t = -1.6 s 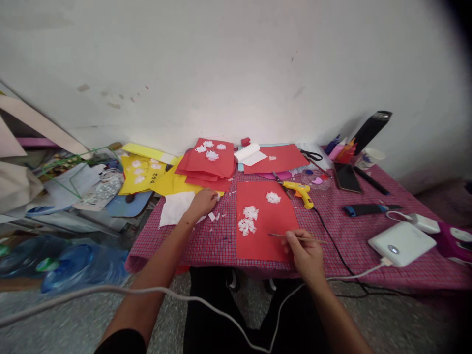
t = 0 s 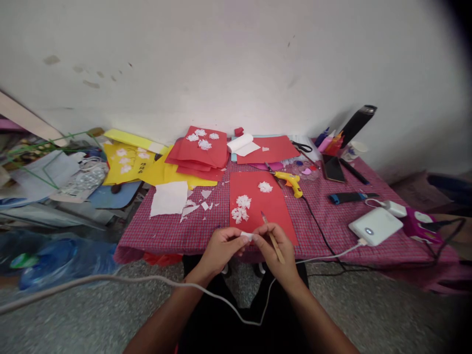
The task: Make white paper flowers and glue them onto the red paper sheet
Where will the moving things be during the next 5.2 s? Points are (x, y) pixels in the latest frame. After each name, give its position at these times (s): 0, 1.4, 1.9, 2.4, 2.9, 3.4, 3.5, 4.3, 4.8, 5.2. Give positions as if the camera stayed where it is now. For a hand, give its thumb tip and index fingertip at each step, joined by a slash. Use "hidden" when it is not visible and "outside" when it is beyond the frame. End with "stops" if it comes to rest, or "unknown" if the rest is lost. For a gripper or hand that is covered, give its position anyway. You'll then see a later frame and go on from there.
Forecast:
thin wooden-handled brush: (273, 239) (275, 242) (269, 251) (270, 249) (268, 249) (269, 249) (269, 249) (270, 250) stops
right hand: (256, 236)/(259, 236) (257, 240)/(263, 234) (255, 246)/(256, 246) (256, 246)/(257, 242) (254, 247)/(256, 242) (255, 246)/(257, 243) (255, 245)/(257, 243) (256, 246)/(257, 243) (254, 246)/(257, 243) (256, 243)/(260, 244)

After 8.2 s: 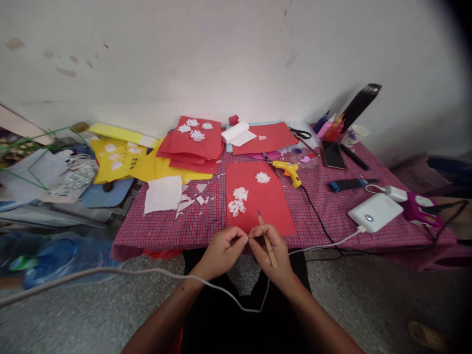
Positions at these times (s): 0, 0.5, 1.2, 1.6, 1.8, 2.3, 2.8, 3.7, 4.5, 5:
thin wooden-handled brush: (266, 240) (268, 238) (268, 235) (273, 237) (271, 242) (274, 236) (272, 237) (272, 238) (276, 237) (273, 240)
left hand: (246, 237)/(248, 245) (247, 238)/(249, 245) (246, 231)/(247, 238) (251, 241)/(249, 233) (247, 236)/(244, 230) (247, 238)/(244, 233) (252, 239)/(248, 233) (250, 241)/(248, 236) (248, 238)/(246, 234) (249, 242)/(249, 240)
right hand: (252, 239)/(255, 238) (253, 236)/(258, 236) (253, 232)/(259, 232) (257, 233)/(264, 232) (256, 237)/(261, 237) (259, 237)/(264, 234) (255, 236)/(262, 236) (255, 235)/(262, 236) (260, 233)/(265, 234) (255, 242)/(263, 238)

